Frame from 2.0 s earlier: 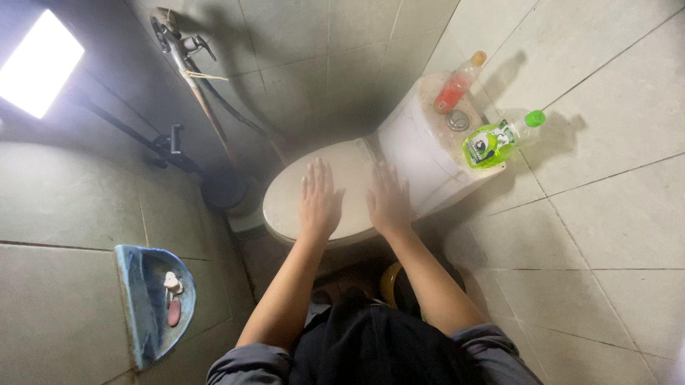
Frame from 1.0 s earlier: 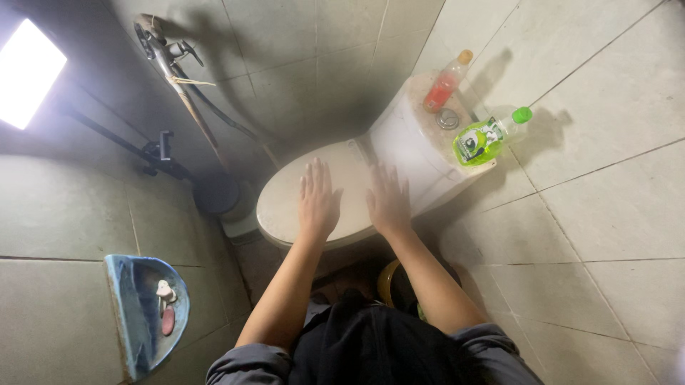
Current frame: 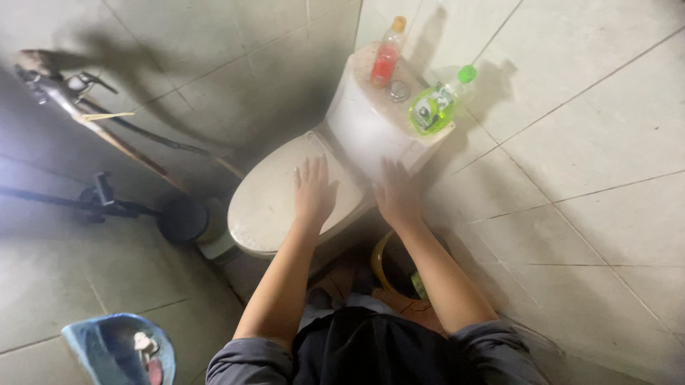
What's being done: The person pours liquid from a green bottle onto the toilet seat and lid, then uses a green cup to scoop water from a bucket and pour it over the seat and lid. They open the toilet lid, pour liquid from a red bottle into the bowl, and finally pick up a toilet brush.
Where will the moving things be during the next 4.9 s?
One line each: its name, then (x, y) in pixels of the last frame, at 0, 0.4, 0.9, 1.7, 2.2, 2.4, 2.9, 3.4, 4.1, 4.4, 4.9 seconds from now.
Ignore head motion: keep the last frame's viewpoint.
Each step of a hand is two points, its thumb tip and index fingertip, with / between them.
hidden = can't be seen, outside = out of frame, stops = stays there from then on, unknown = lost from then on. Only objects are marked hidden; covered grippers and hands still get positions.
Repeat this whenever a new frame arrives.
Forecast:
small clear bottle of red liquid: (387, 56) (387, 56) (387, 56) (375, 92) (366, 119) (361, 135) (347, 157) (342, 169) (321, 182) (314, 191) (310, 203)
left hand: (336, 182)/(321, 155) (354, 159)/(352, 139) (375, 104)/(368, 83) (393, 52)/(396, 36) (375, 109)/(372, 103) (363, 123)/(367, 116) (358, 149)/(348, 130) (349, 166)/(345, 154) (329, 183)/(320, 174) (318, 191)/(319, 183) (310, 194)/(306, 191)
right hand: (376, 183)/(385, 158) (419, 166)/(423, 162) (416, 140)/(420, 135) (403, 119)/(411, 94) (373, 123)/(372, 102) (363, 138)/(364, 118) (351, 157)/(356, 140) (346, 164)/(344, 160) (324, 183)/(325, 172) (315, 191)/(317, 181) (318, 197)/(319, 188)

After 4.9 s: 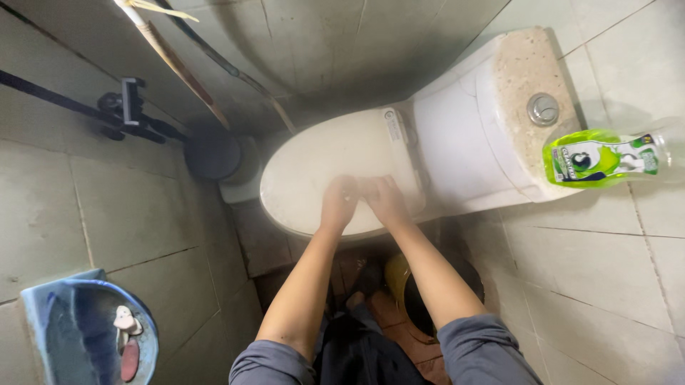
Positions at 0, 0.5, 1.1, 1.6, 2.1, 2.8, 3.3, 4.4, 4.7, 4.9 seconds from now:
small clear bottle of red liquid: (351, 194) (332, 196) (357, 183) stops
labelled bottle of green cleaner: (604, 158) (604, 158) (604, 158) (604, 158) (614, 153) (578, 193) (449, 221) (413, 238) (385, 242) (352, 248)
green bottle cap: outside outside outside outside outside (659, 181) (457, 215) hidden hidden hidden
left hand: (357, 187)/(354, 181) (339, 190)/(334, 181) (419, 163)/(421, 155) (500, 146)/(504, 135) (509, 134)/(508, 122) (494, 158)/(500, 135) (418, 205)/(410, 191) (388, 232)/(394, 207) (360, 234)/(357, 226) (329, 232)/(319, 236)
right hand: (364, 192)/(368, 182) (365, 184)/(368, 176) (456, 179)/(464, 168) (548, 189)/(570, 191) (562, 165)/(608, 154) (530, 188)/(549, 180) (427, 224)/(438, 206) (415, 243)/(422, 213) (397, 253)/(393, 217) (367, 252)/(357, 218)

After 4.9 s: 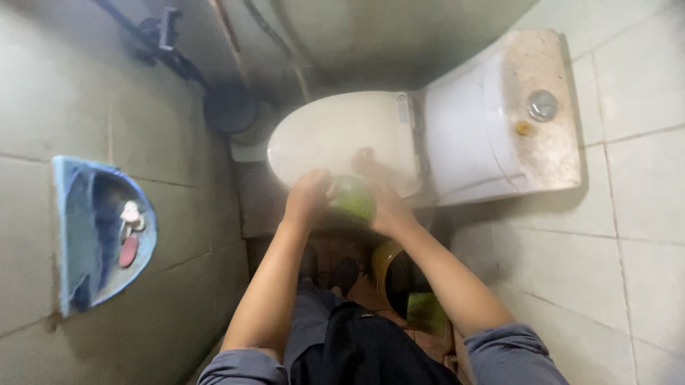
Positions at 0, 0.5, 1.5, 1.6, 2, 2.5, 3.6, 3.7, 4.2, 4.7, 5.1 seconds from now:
small clear bottle of red liquid: (365, 160) (365, 160) (365, 160) (365, 160) (365, 160) (370, 165) (327, 156) (323, 157) (315, 152) (321, 151) (323, 152)
labelled bottle of green cleaner: (354, 199) (307, 192) (308, 174) (328, 175) (409, 168) (448, 169) (388, 148) (382, 144) (377, 144) (388, 142) (394, 143)
left hand: (334, 185)/(325, 187) (286, 176)/(276, 187) (279, 163)/(266, 152) (285, 159)/(275, 144) (334, 169)/(334, 163) (378, 178)/(356, 151) (337, 163)/(332, 150) (331, 164)/(325, 149) (324, 152)/(321, 149) (332, 161)/(323, 147) (336, 162)/(327, 146)
right hand: (365, 213)/(362, 180) (323, 208)/(316, 175) (315, 195)/(329, 155) (327, 196)/(342, 159) (400, 186)/(427, 162) (444, 193)/(467, 164) (405, 166)/(399, 128) (401, 162)/(392, 125) (396, 160)/(381, 126) (411, 154)/(391, 124) (416, 153)/(398, 124)

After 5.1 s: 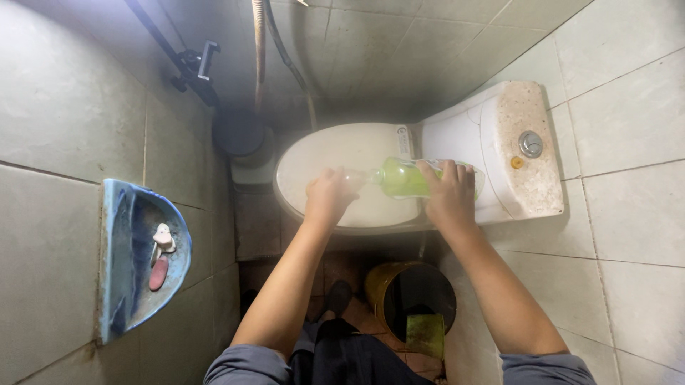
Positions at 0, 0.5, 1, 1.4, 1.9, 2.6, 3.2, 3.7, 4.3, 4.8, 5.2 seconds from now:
labelled bottle of green cleaner: (415, 179) (422, 181) (425, 181) (426, 180) (426, 179) (427, 179) (417, 186) (424, 192) (434, 195) (441, 208) (423, 212)
green bottle cap: hidden hidden hidden hidden hidden hidden hidden hidden hidden (407, 190) (394, 198)
left hand: (357, 192)/(350, 177) (361, 197)/(350, 174) (362, 198)/(351, 179) (362, 197)/(351, 174) (362, 196)/(352, 175) (364, 195)/(359, 176) (363, 186)/(352, 172) (351, 193)/(339, 175) (347, 191)/(340, 186) (420, 195)/(412, 175) (407, 204)/(401, 188)
right hand: (434, 188)/(419, 162) (442, 189)/(424, 165) (445, 189)/(426, 164) (447, 189)/(427, 164) (447, 189)/(427, 163) (446, 188)/(429, 163) (423, 196)/(430, 172) (422, 199)/(432, 181) (423, 210)/(442, 183) (443, 215)/(449, 183) (447, 228)/(438, 202)

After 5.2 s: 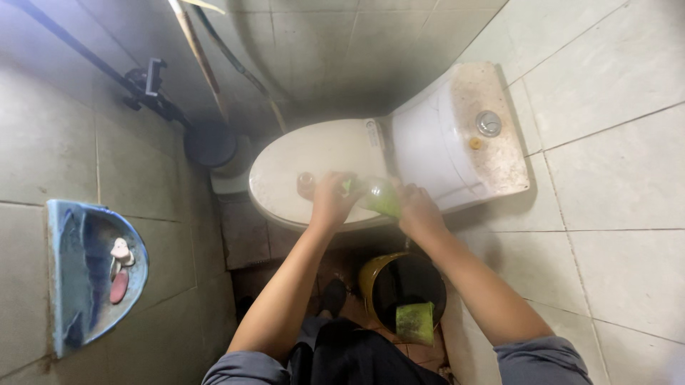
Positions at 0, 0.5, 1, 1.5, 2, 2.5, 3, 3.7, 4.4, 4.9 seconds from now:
labelled bottle of green cleaner: (382, 197) (369, 198) (373, 197) (377, 199) (383, 196) (395, 197) (516, 169) (543, 168) stops
green bottle cap: (349, 186) (339, 192) (342, 190) (350, 191) (411, 174) (475, 156) (543, 137) (606, 155) stops
left hand: (363, 191)/(356, 176) (354, 192)/(350, 183) (357, 192)/(352, 181) (360, 191)/(350, 194) (362, 186)/(367, 185) (376, 183)/(376, 180) (383, 189)/(379, 166) (385, 178)/(385, 164) (307, 196)/(268, 174) (319, 188)/(311, 170)
right hand: (407, 210)/(395, 185) (391, 208)/(382, 182) (393, 211)/(386, 176) (402, 212)/(390, 177) (402, 210)/(393, 174) (422, 214)/(408, 177) (499, 175)/(554, 157) (504, 163)/(566, 172) (472, 138)/(476, 128) (349, 176)/(351, 169)

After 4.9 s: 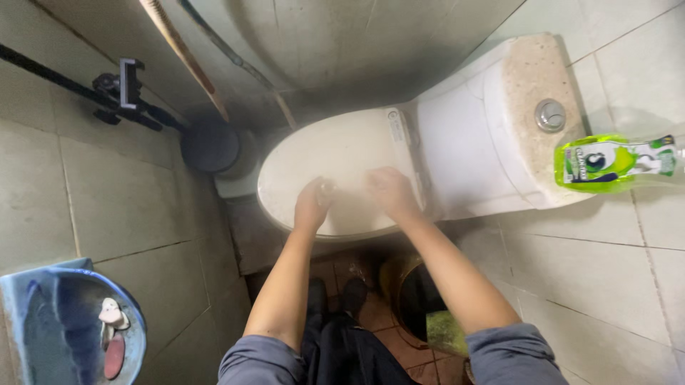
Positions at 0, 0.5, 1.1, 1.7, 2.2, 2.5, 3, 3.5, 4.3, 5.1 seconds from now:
small clear bottle of red liquid: (324, 192) (336, 200) (355, 203) (383, 210) (386, 217) (389, 245) (391, 311) (383, 326) (389, 316) (398, 312)
orange bottle cap: hidden hidden (378, 194) (491, 178) (535, 166) (539, 167) (539, 167) hidden hidden hidden
green plastic scoop cup: (445, 333) (445, 333) (445, 333) (445, 333) (445, 333) (445, 333) (445, 333) (447, 338) (425, 323) (439, 304)
left hand: (334, 195)/(323, 176) (346, 207)/(340, 184) (365, 211)/(368, 187) (390, 214)/(390, 194) (393, 223)/(389, 195) (397, 251)/(388, 225) (398, 317)/(389, 291) (389, 333)/(380, 310) (393, 321)/(386, 300) (402, 317)/(395, 297)
right hand: (367, 184)/(369, 175) (350, 198)/(345, 188) (374, 205)/(374, 187) (496, 177)/(499, 170) (544, 174)/(544, 164) (540, 228)/(545, 221) (519, 317)/(530, 308) (464, 339)/(470, 330) (455, 322)/(454, 306) (449, 338)/(450, 306)

